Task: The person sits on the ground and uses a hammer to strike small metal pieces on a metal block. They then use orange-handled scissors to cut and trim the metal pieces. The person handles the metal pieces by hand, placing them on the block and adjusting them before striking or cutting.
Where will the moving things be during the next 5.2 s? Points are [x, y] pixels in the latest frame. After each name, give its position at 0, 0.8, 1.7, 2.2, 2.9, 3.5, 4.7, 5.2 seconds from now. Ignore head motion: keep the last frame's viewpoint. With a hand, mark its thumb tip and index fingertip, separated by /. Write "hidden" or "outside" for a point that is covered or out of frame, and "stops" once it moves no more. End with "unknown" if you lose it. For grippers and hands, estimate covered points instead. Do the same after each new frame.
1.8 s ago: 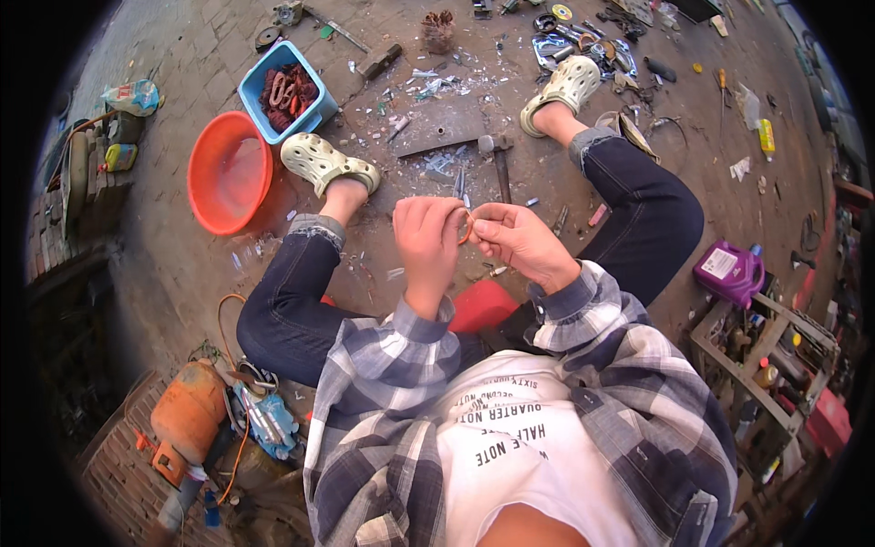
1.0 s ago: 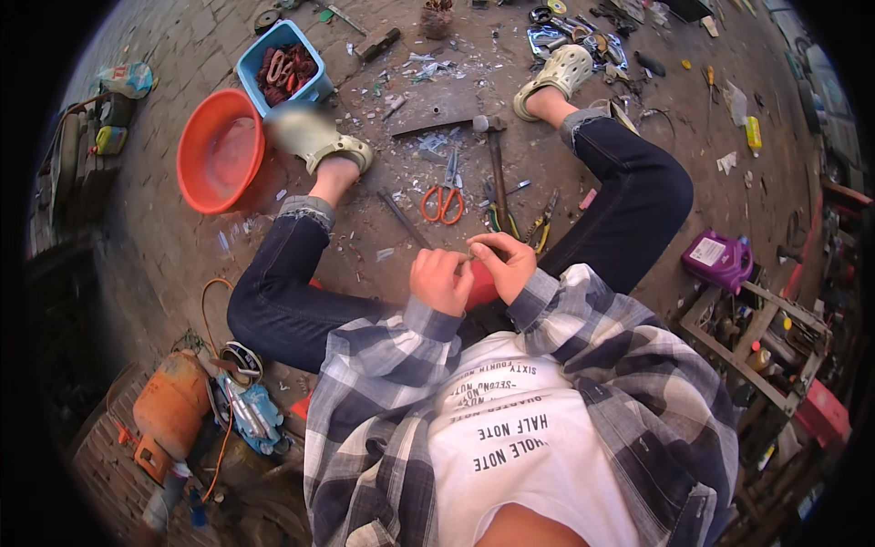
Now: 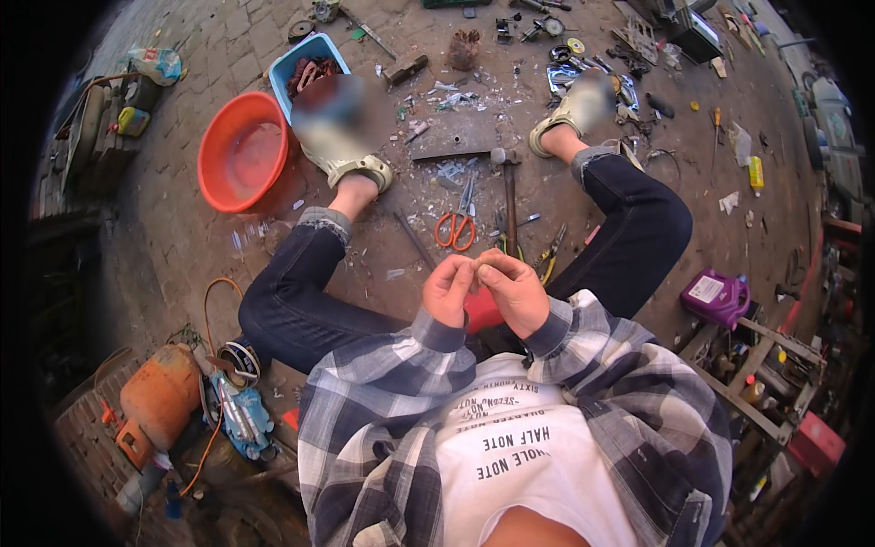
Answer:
left hand: [467, 266]/[478, 270] [468, 273]/[476, 263] [474, 276]/[475, 252] [482, 274]/[482, 247] [477, 277]/[476, 257] [463, 269]/[464, 247] [462, 265]/[464, 241] [468, 274]/[469, 245]
right hand: [483, 276]/[471, 269] [489, 264]/[480, 253] [490, 275]/[475, 268] [496, 267]/[481, 259] [524, 246]/[478, 266] [520, 266]/[472, 260] [472, 258]/[459, 250] [475, 258]/[460, 258]

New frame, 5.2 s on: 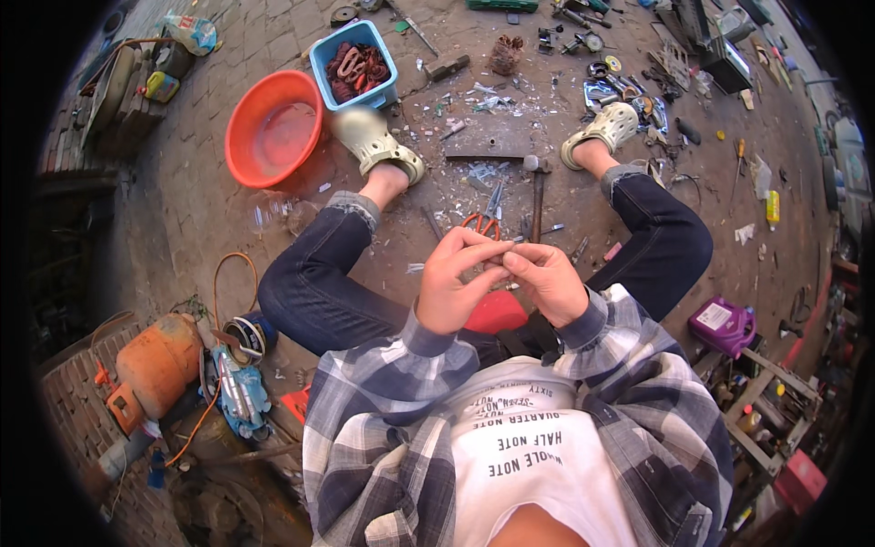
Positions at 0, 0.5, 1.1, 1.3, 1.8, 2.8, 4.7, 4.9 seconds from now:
thin copper wire strand: [505, 256] [506, 260] [506, 254] [504, 242] [515, 239] [499, 250] [520, 188] [499, 195]
left hand: [504, 272]/[509, 244] [497, 273]/[506, 251] [498, 266]/[502, 248] [496, 251]/[493, 234] [494, 249]/[492, 233] [487, 259]/[480, 243] [480, 195]/[483, 183] [362, 92]/[361, 88]
right hand: [511, 258]/[495, 256] [514, 264]/[501, 257] [513, 261]/[508, 260] [513, 252]/[518, 251] [533, 243]/[528, 254] [510, 256]/[510, 252] [529, 186]/[518, 188] [507, 196]/[498, 201]

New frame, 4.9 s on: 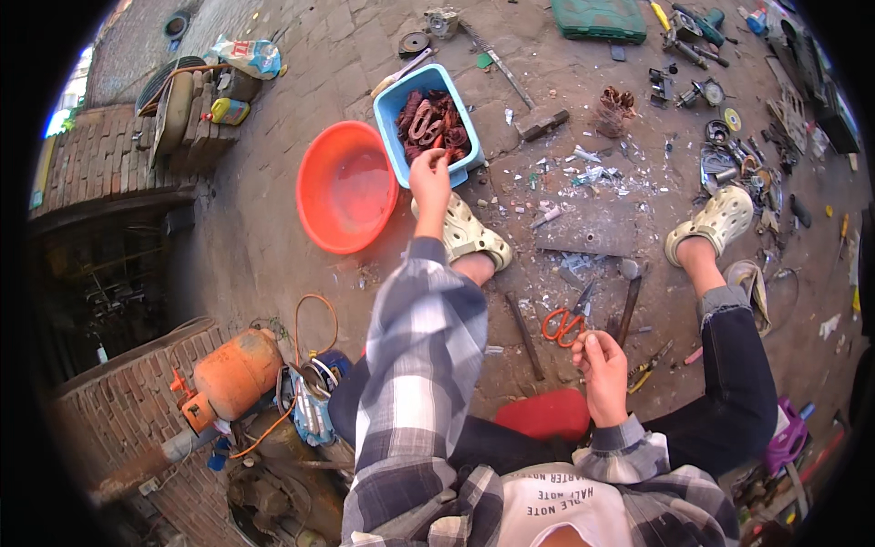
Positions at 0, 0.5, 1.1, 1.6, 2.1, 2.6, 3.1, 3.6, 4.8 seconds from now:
copper wire bundle: hidden hidden [409, 134] [587, 362] [586, 479] [582, 493] [582, 520] [577, 496] [595, 497]
thin copper wire strand: [584, 332] [577, 338] [585, 327] [600, 387] [589, 507] [608, 508] [593, 518] [587, 505] hidden
left hand: [444, 159]/[442, 153] [433, 138]/[427, 126] [412, 135]/[412, 128] [569, 372]/[599, 340] [559, 479]/[617, 459] [575, 511]/[602, 476] [578, 527]/[578, 510] [562, 496]/[609, 465] [578, 523]/[611, 489]
right hand: [592, 337]/[582, 338] [583, 341]/[576, 337] [595, 332]/[581, 327] [619, 416]/[613, 381] [603, 512]/[599, 507] [620, 515]/[616, 509] [621, 515]/[618, 512] [605, 512]/[598, 500] [606, 492]/[601, 483]

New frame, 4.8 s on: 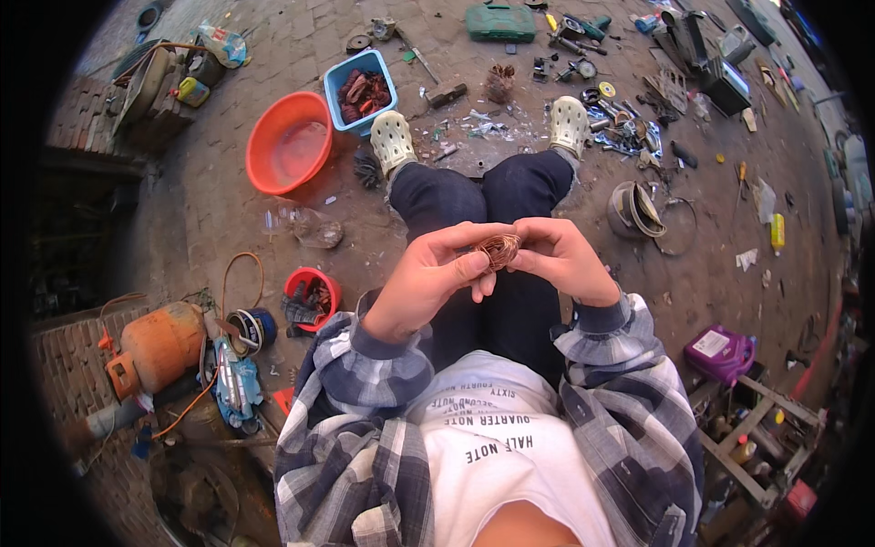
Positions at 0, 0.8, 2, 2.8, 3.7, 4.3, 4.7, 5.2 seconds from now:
copper wire bundle: [499, 250] [478, 226] [486, 214] [490, 227] [494, 208] [485, 212] [481, 214] [476, 251]
left hand: [487, 255]/[509, 231] [489, 239]/[486, 212] [484, 225]/[479, 202] [486, 227]/[495, 215] [477, 213]/[484, 196] [474, 216]/[475, 205] [466, 211]/[470, 206] [469, 249]/[469, 250]
right hand: [512, 257]/[503, 252] [506, 227]/[504, 198] [498, 220]/[505, 195] [496, 236]/[503, 213] [504, 217]/[502, 187] [484, 221]/[493, 198] [480, 221]/[484, 200] [470, 258]/[477, 250]

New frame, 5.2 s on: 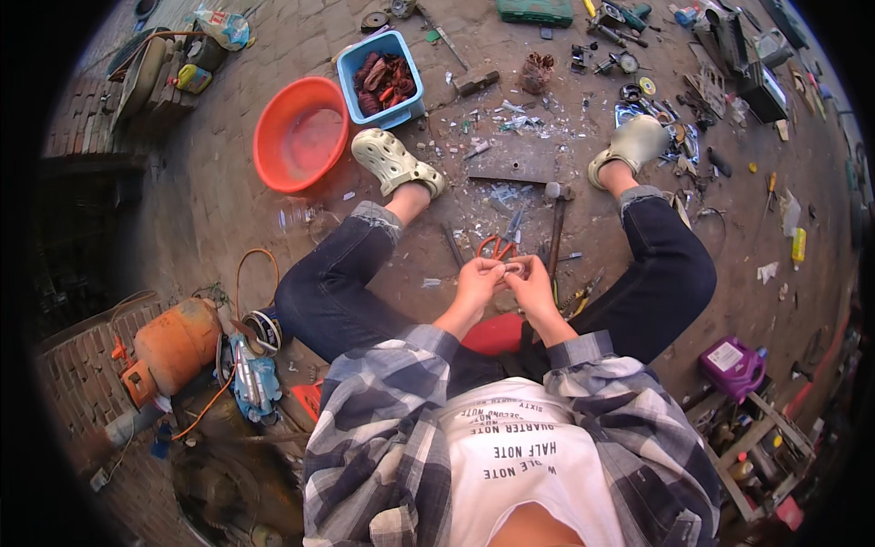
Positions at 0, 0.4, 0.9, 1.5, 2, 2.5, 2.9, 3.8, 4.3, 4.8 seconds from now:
copper wire bundle: [510, 267] [427, 160] hidden hidden hidden hidden hidden hidden hidden hidden
wooden-handled hammer: [558, 216] [558, 216] [558, 216] [558, 194] [534, 150] [544, 144] [541, 137] [554, 171] [540, 146] [540, 139]
small metal cylinder: [514, 165] [514, 165] [514, 165] [525, 154] [533, 156] [533, 156] [533, 156] [524, 135] [507, 129] [507, 129]
left hand: [503, 266]/[503, 265] [415, 156]/[427, 149] [451, 134]/[450, 132] [532, 166]/[528, 155] [501, 161]/[499, 166] [502, 163]/[500, 169] [502, 161]/[499, 168] [536, 153]/[531, 145] [514, 165]/[507, 161] [505, 165]/[502, 166]
right hand: [504, 273]/[511, 264] [521, 240]/[530, 233] [537, 243]/[558, 240] [561, 219]/[561, 240] [551, 181]/[545, 201] [558, 175]/[551, 196] [572, 164]/[555, 186] [573, 202]/[555, 219] [567, 180]/[553, 200] [568, 168]/[556, 189]

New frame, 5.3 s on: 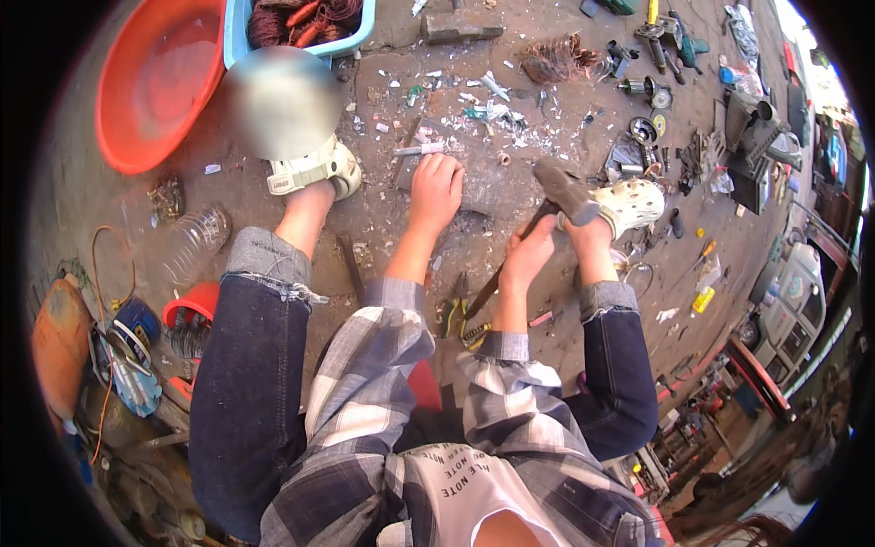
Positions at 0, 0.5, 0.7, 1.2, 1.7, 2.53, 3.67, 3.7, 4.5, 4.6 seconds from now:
wooden-handled hammer: [551, 204] [539, 207] [545, 220] [550, 236] [593, 246] [513, 198] [560, 230] [542, 223] [508, 190] [542, 197]
left hand: [461, 171]/[456, 172] [467, 173]/[463, 168] [507, 165]/[502, 153] [459, 172]/[451, 172] [461, 166]/[457, 169] [460, 163]/[455, 166] [470, 172]/[459, 155] [461, 172]/[451, 159] [450, 167]/[448, 167] [446, 167]/[442, 166]
right hand: [555, 217]/[522, 233] [540, 214]/[508, 233] [550, 231]/[516, 247] [525, 233]/[512, 244] [573, 244]/[548, 243] [511, 212]/[489, 237] [550, 230]/[530, 239] [526, 219]/[512, 233] [511, 209]/[493, 232] [535, 213]/[508, 229]

